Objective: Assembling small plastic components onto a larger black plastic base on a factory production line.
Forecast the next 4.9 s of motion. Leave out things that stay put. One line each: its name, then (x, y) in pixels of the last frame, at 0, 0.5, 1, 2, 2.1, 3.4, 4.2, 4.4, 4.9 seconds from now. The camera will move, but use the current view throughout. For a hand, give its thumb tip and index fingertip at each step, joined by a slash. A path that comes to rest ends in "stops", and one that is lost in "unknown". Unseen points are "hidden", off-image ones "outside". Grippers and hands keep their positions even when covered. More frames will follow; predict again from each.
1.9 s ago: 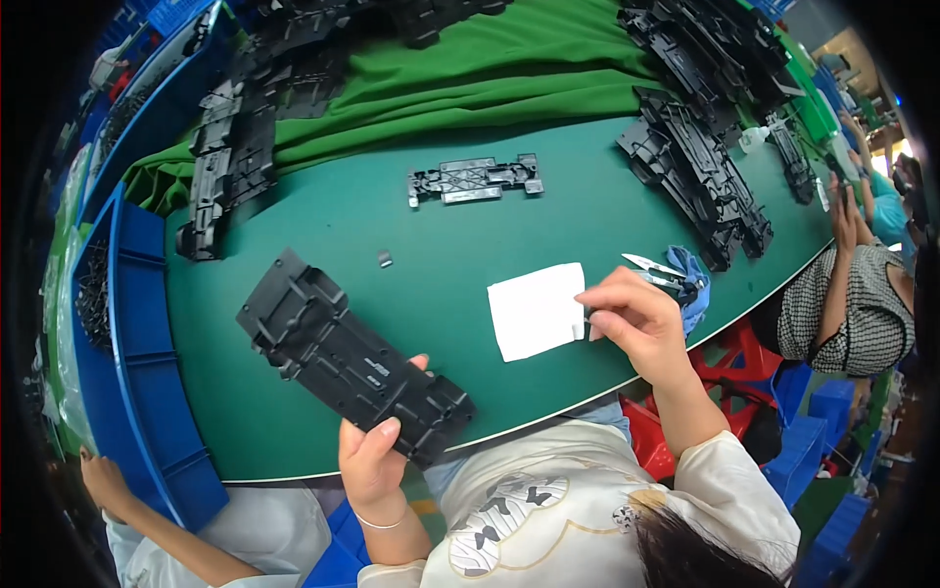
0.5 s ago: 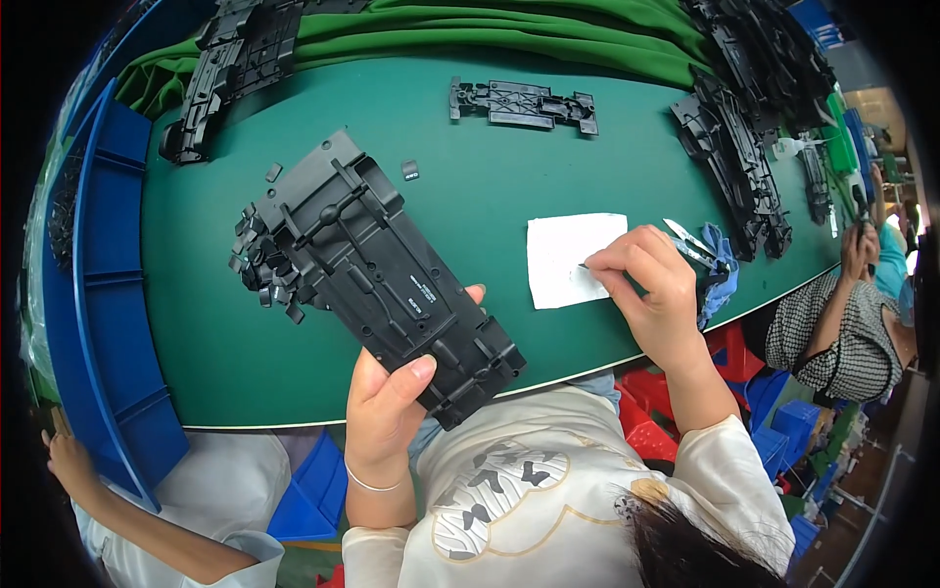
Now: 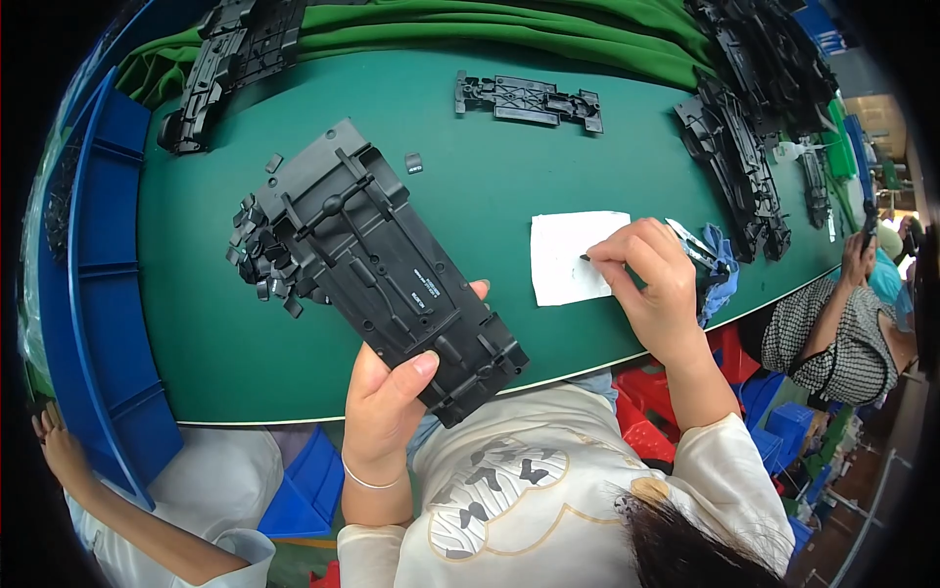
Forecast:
large black plastic car chassis: (391, 273) (386, 275) (358, 271) (364, 288) (365, 286) (419, 392) (500, 394) (527, 386) (240, 394)
small black plastic tab: (585, 257) (655, 276) (557, 330) (508, 330) (508, 328) (511, 338) hidden hidden hidden
left hand: (434, 360)/(445, 283) (427, 363)/(435, 286) (453, 370)/(449, 291) (460, 386)/(465, 323) (459, 385)/(463, 322) (475, 389)/(487, 349) (503, 397)/(493, 336) (497, 392)/(493, 332) (323, 429)/(280, 381)
right hand: (606, 262)/(607, 258) (660, 283)/(662, 270) (571, 336)/(570, 333) (531, 352)/(520, 346) (531, 353)/(520, 345) (517, 335)/(518, 348) (513, 332)/(514, 345) (517, 328)/(517, 344) (375, 306)/(377, 291)

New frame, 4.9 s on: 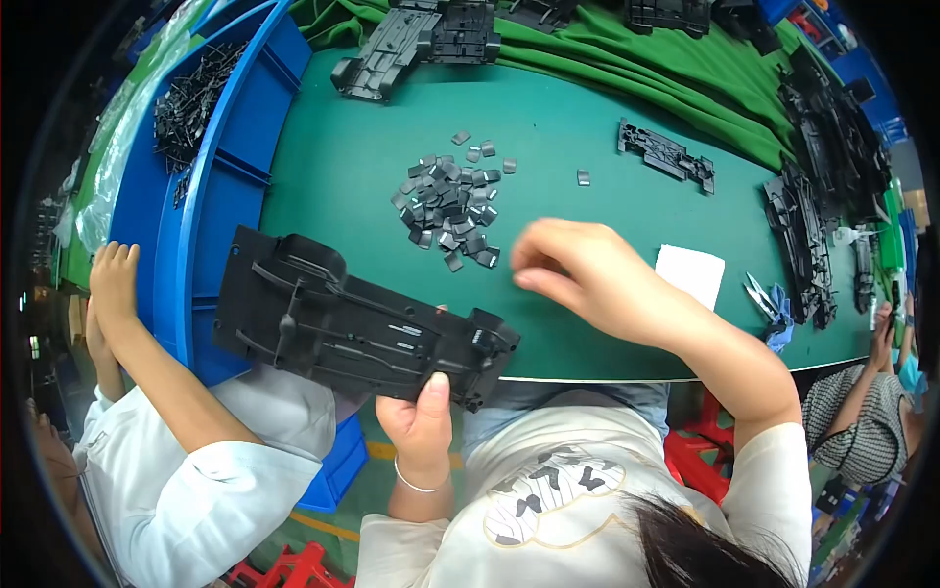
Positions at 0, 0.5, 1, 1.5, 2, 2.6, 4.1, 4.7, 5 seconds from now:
large black plastic car chassis: (364, 326) (392, 340) (541, 251) (567, 252) (570, 252) (560, 253) (539, 219) (536, 222) (502, 274)
small black plastic tab: hidden (537, 323) (639, 326) (657, 338) (657, 339) (652, 341) (636, 289) (634, 285) (621, 276)
small black plastic tab: hidden hidden (696, 297) (695, 291) (685, 292) (683, 288) (597, 360) (597, 359) (606, 366)
left hand: (442, 381)/(413, 325) (497, 375)/(490, 346) (590, 346)/(597, 299) (603, 332)/(596, 278) (606, 335)/(598, 282) (594, 340)/(586, 289) (569, 343)/(590, 263) (574, 354)/(601, 290) (582, 381)/(564, 268)
right hand: (528, 281)/(534, 268) (531, 231)/(540, 217) (707, 298)/(701, 286) (705, 303)/(706, 289) (696, 300)/(700, 291) (698, 297)/(701, 292) (605, 378)/(608, 365) (608, 380)/(607, 365) (616, 372)/(622, 364)

